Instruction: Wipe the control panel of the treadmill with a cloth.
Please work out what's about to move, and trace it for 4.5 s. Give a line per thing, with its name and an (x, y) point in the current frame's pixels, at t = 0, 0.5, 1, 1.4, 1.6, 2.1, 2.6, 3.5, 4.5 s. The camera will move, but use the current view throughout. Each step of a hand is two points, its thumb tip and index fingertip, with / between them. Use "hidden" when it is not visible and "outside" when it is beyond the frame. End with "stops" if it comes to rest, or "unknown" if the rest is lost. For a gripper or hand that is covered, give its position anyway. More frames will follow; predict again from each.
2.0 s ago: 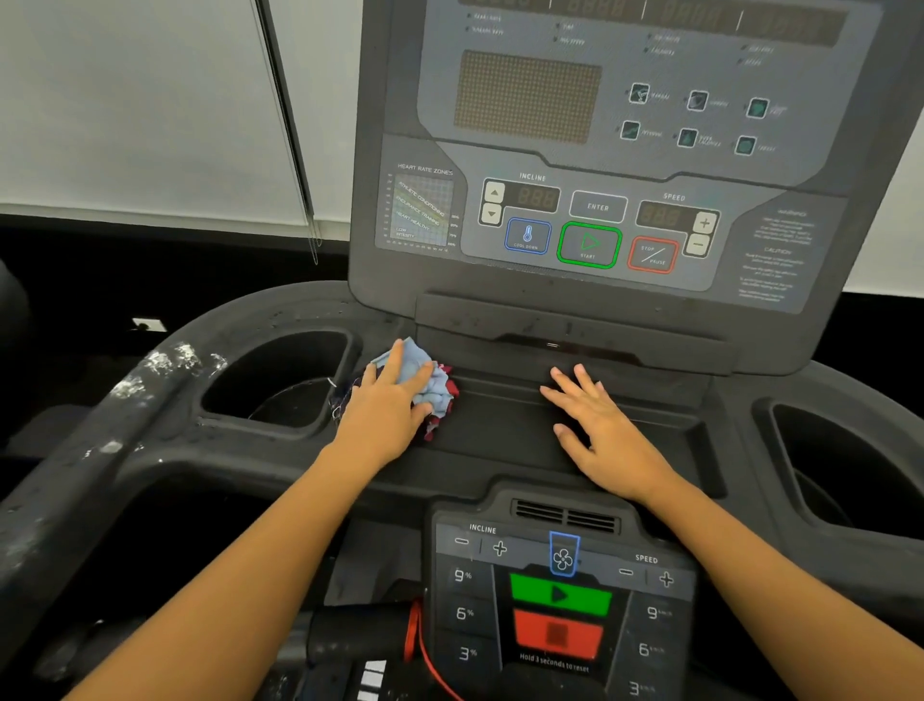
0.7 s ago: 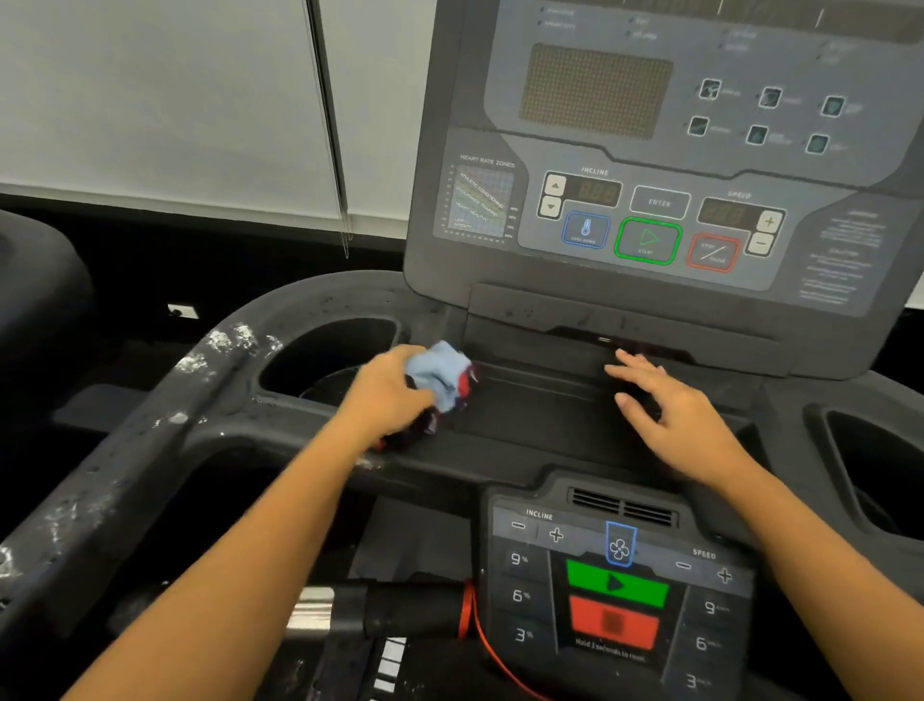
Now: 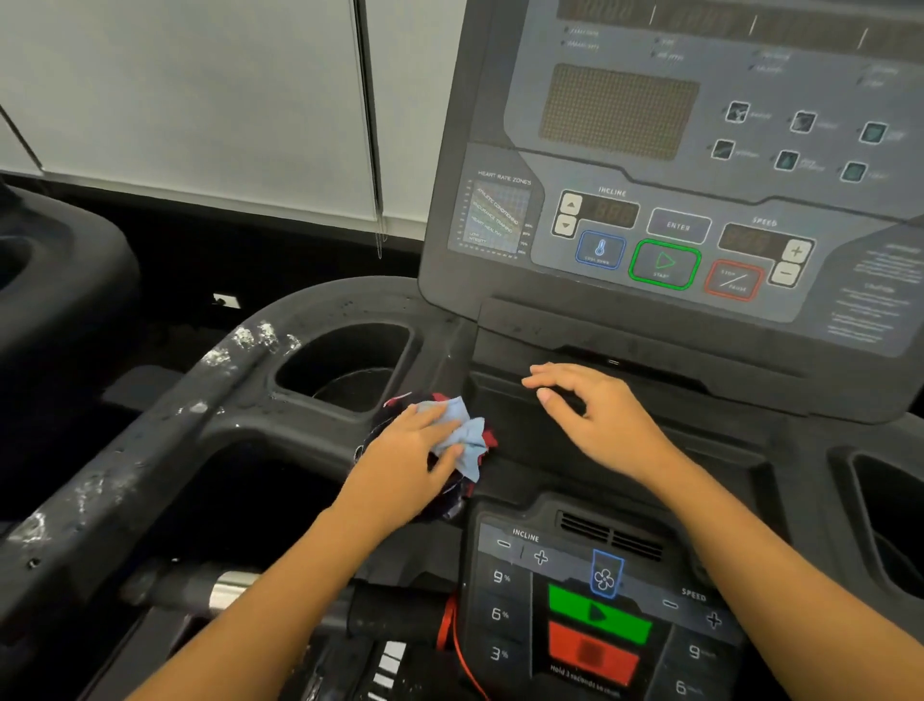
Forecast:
light blue, navy and red cloth: (436, 445) (448, 437) (455, 405) (424, 452) (402, 446) (332, 442) (337, 448) (387, 444) (437, 351)
left hand: (461, 440)/(466, 404) (486, 433)/(472, 416) (474, 409)/(465, 362) (441, 454)/(437, 404) (418, 449)/(416, 397) (301, 488)/(339, 419) (319, 471)/(351, 437) (395, 437)/(409, 391) (454, 354)/(447, 325)
right hand: (540, 394)/(521, 383) (515, 399)/(496, 389) (536, 417)/(517, 403) (518, 401)/(497, 386) (510, 391)/(490, 377) (508, 392)/(490, 379) (459, 385)/(443, 372) (483, 397)/(471, 383) (453, 419)/(474, 387)

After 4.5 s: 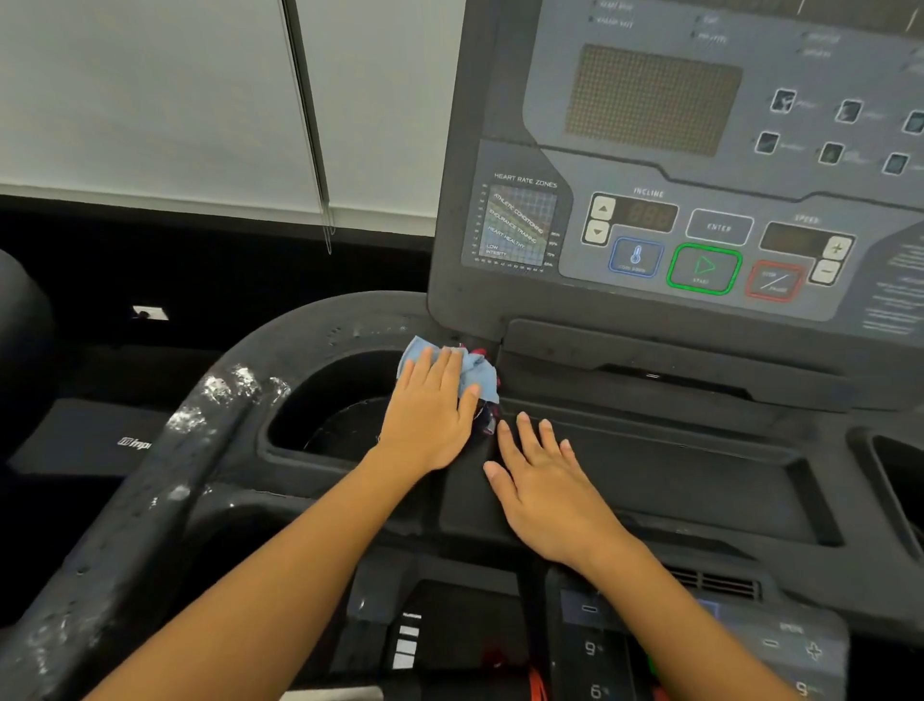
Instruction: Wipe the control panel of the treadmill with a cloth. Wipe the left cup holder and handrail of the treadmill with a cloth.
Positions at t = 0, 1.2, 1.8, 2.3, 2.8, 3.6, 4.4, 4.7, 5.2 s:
light blue, navy and red cloth: (453, 379) (389, 321) (381, 304) (387, 324) (328, 328) (294, 402) (310, 362) (372, 333) (293, 331)
left hand: (477, 382)/(458, 346) (423, 310)/(412, 280) (407, 292)/(393, 276) (426, 317)/(415, 285) (348, 319)/(337, 293) (268, 392)/(295, 388) (204, 475)/(154, 457) (200, 477)/(151, 463) (200, 469)/(148, 450)
right hand: (490, 460)/(501, 415) (478, 472)/(501, 412) (475, 468)/(501, 414) (476, 470)/(503, 418) (475, 468)/(501, 417) (263, 422)/(293, 345) (291, 359)/(283, 337) (356, 321)/(355, 319) (285, 315)/(284, 302)

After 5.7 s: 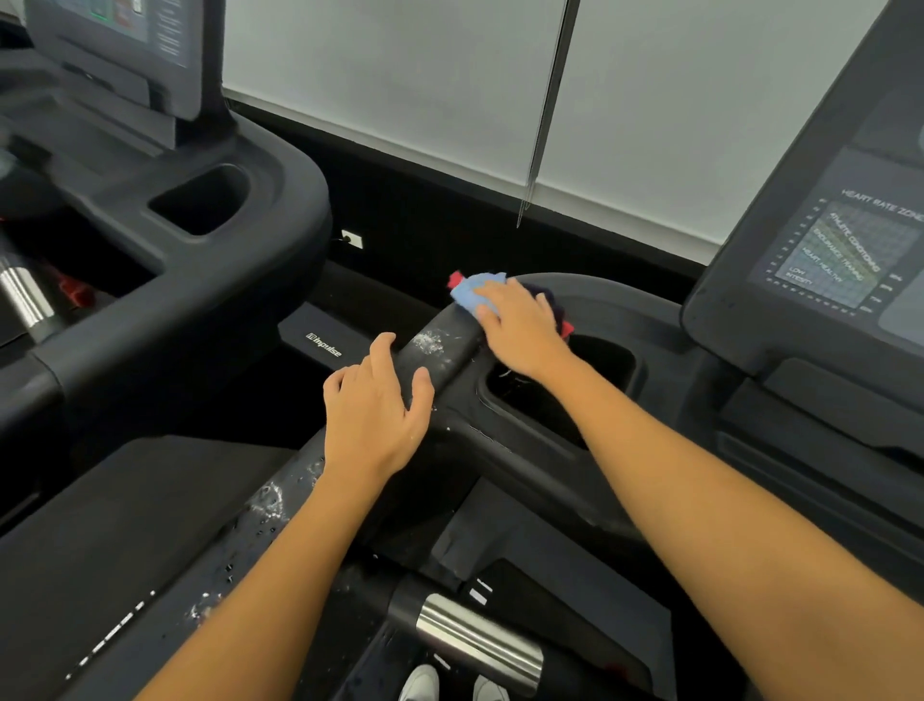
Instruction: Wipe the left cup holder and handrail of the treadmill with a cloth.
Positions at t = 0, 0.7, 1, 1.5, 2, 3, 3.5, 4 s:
light blue, navy and red cloth: (500, 304) (440, 340) (458, 319) (509, 321) (530, 348) (474, 373) (483, 357) (518, 447)
right hand: (483, 302)/(474, 285) (406, 362)/(396, 335) (429, 331)/(422, 304) (491, 329)/(488, 306) (500, 352)/(497, 330) (469, 361)/(465, 363) (482, 340)/(483, 354) (523, 445)/(507, 441)

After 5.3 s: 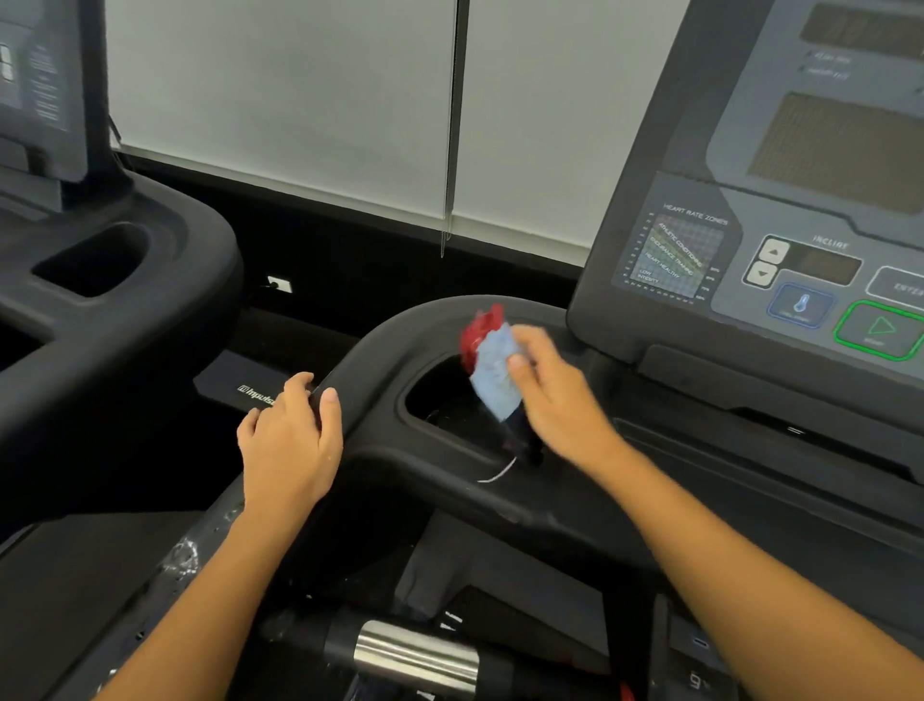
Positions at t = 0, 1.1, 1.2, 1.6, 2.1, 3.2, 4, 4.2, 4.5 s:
light blue, navy and red cloth: (498, 376) (509, 381) (510, 395) (496, 417) (481, 437) (489, 419) (501, 407) (499, 409) (490, 416)
left hand: (328, 392)/(313, 379) (501, 400)/(501, 368) (502, 405)/(499, 385) (504, 444)/(493, 438) (495, 439)/(485, 434) (534, 398)/(513, 431) (460, 427)/(479, 417) (490, 426)/(525, 395) (476, 420)/(498, 409)
right hand: (507, 355)/(493, 336) (542, 364)/(536, 352) (538, 357)/(535, 350) (536, 358)/(534, 354) (536, 358)/(534, 356) (533, 361)/(537, 356) stops

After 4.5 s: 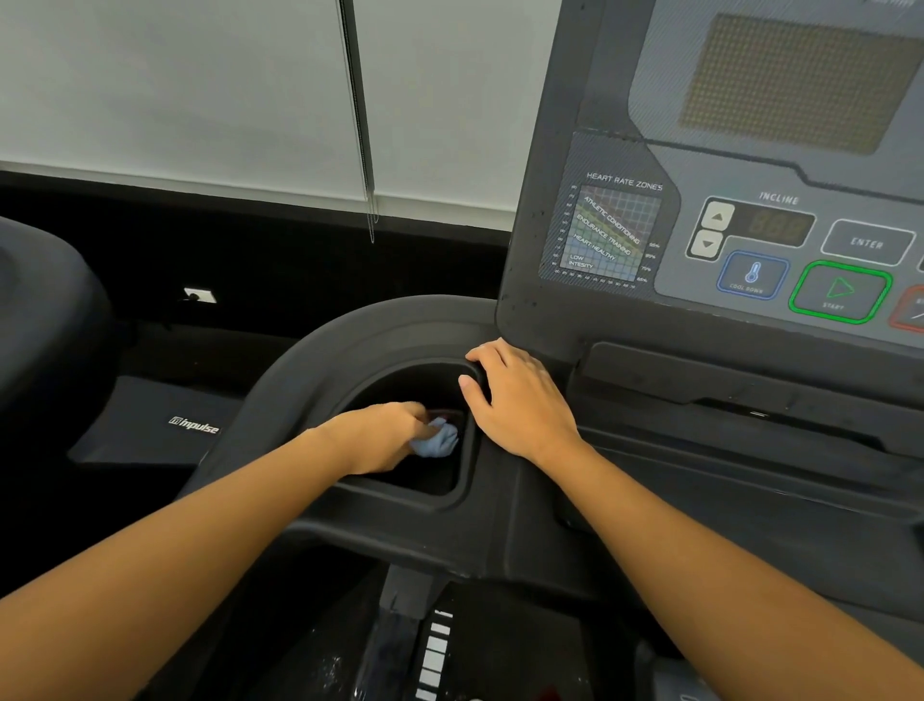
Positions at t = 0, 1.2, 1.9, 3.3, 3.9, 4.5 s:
light blue, navy and red cloth: (432, 437) (433, 477) (402, 444) (247, 494) stops
left hand: (415, 445)/(440, 425) (428, 480)/(439, 475) (380, 457)/(420, 438) (82, 697)/(51, 655) outside outside
right hand: (464, 375)/(469, 356) (460, 365)/(468, 362) (464, 365)/(469, 357) (198, 476)/(204, 423) (183, 488)/(191, 447) (189, 483)/(197, 445)

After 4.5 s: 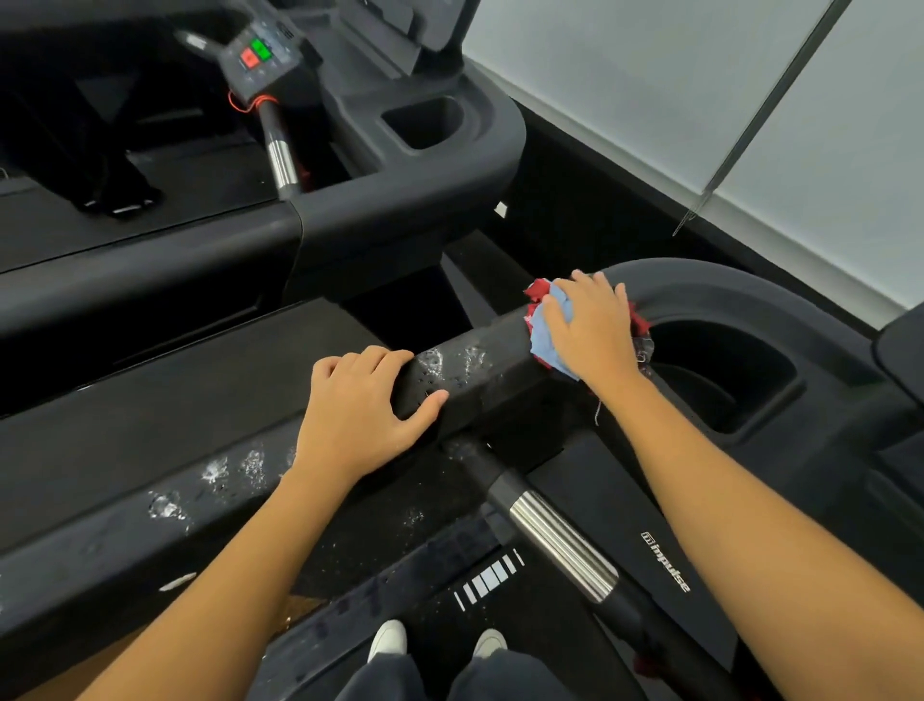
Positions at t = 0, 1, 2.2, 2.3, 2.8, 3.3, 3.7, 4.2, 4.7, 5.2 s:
light blue, navy and red cloth: (572, 330) (572, 315) (482, 380) (505, 371) (500, 371) (449, 384) (422, 383) (421, 391) (414, 421) (384, 408)
left hand: (441, 389)/(408, 362) (441, 389)/(412, 361) (406, 366)/(412, 361) (405, 367)/(413, 363) (400, 363)/(410, 351) (376, 352)/(389, 325) (309, 318)/(348, 295) (355, 370)/(379, 369) (396, 396)/(393, 341) (458, 420)/(428, 351)
right hand: (552, 297)/(560, 280) (551, 282)/(560, 302) (462, 359)/(480, 327) (493, 343)/(512, 314) (483, 338)/(493, 317) (414, 349)/(429, 361) (384, 346)/(416, 375) (401, 347)/(412, 360) (488, 383)/(489, 364) (491, 459)/(507, 458)

